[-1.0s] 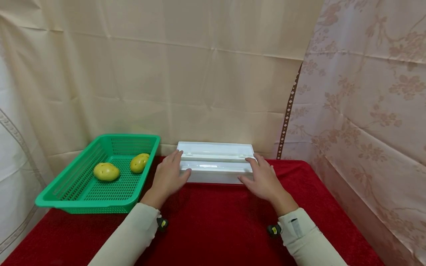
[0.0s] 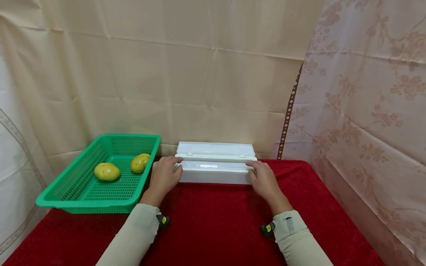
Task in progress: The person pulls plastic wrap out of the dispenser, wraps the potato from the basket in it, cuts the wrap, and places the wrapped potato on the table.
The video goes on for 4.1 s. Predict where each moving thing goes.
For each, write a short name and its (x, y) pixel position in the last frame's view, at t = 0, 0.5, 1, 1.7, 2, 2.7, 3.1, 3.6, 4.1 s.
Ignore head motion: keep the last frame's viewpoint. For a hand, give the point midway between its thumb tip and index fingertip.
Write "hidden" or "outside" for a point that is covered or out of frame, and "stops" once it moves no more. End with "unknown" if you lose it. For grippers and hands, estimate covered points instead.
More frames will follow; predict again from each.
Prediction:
right hand: (248, 167) (247, 169) (247, 168) (246, 163) (247, 160) (247, 156) (247, 156) (247, 159) (249, 161)

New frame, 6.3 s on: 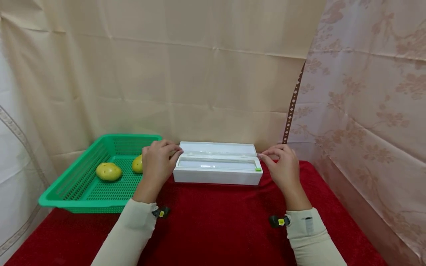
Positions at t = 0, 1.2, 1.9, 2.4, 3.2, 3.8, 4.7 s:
clear plastic wrap: (219, 157) (219, 156) (218, 156) (219, 156) (219, 156) (219, 160) (221, 188)
left hand: (182, 152) (179, 149) (176, 148) (175, 149) (171, 151) (169, 156) (167, 200)
right hand: (262, 156) (270, 154) (275, 153) (279, 154) (284, 157) (289, 165) (287, 217)

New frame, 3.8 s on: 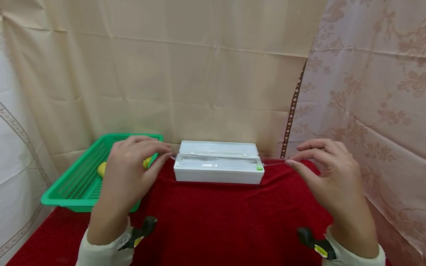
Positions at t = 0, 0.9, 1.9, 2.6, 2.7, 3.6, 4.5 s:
clear plastic wrap: (221, 159) (223, 187) (219, 210) (219, 212) stops
left hand: (171, 154) (169, 198) (175, 247) (177, 245) (176, 245) (176, 250) (170, 212)
right hand: (291, 163) (290, 215) (271, 259) (268, 262) (268, 262) (266, 254) (253, 215)

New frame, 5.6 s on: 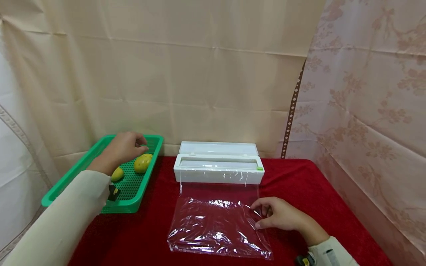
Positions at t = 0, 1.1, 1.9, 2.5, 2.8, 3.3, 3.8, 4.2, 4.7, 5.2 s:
yellow potato: (144, 163) (144, 163) (144, 163) (144, 163) (144, 163) (144, 164) (143, 154) (144, 143) (155, 142) (171, 163)
left hand: (149, 148) (147, 153) (142, 161) (141, 162) (143, 164) (142, 163) (143, 152) (142, 141) (153, 142) (168, 162)

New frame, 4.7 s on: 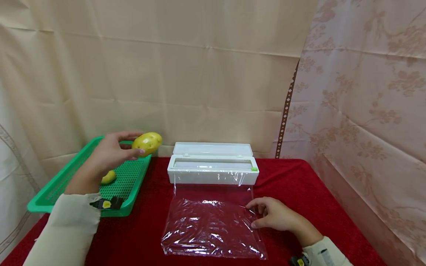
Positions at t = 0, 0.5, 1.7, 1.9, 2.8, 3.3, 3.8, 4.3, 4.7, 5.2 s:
yellow potato: (147, 143) (164, 165) (209, 205) (212, 210) (217, 222) stops
left hand: (145, 143) (161, 163) (206, 203) (209, 207) (214, 220) (214, 222) (214, 222) (212, 221) (198, 226) (184, 255)
right hand: (249, 217) (249, 213) (248, 211) (248, 211) (248, 212) (248, 212) (248, 212) (248, 212) (250, 221) (249, 250)

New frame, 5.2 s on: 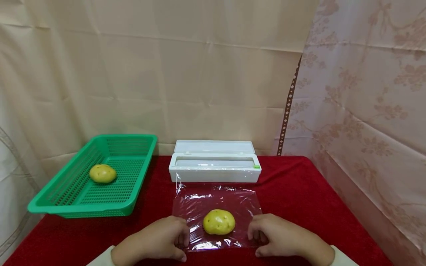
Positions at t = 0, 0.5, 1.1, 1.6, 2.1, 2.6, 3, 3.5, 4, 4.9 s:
clear plastic wrap: (217, 212) (217, 212) (217, 207) stops
left hand: (187, 254) (183, 251) (181, 239) (181, 228) (182, 220) (183, 218) (184, 221) (184, 222) (183, 221) (199, 226)
right hand: (252, 248) (256, 251) (258, 242) (256, 229) (252, 218) (249, 218) (247, 220) (248, 221) (249, 221) (238, 226)

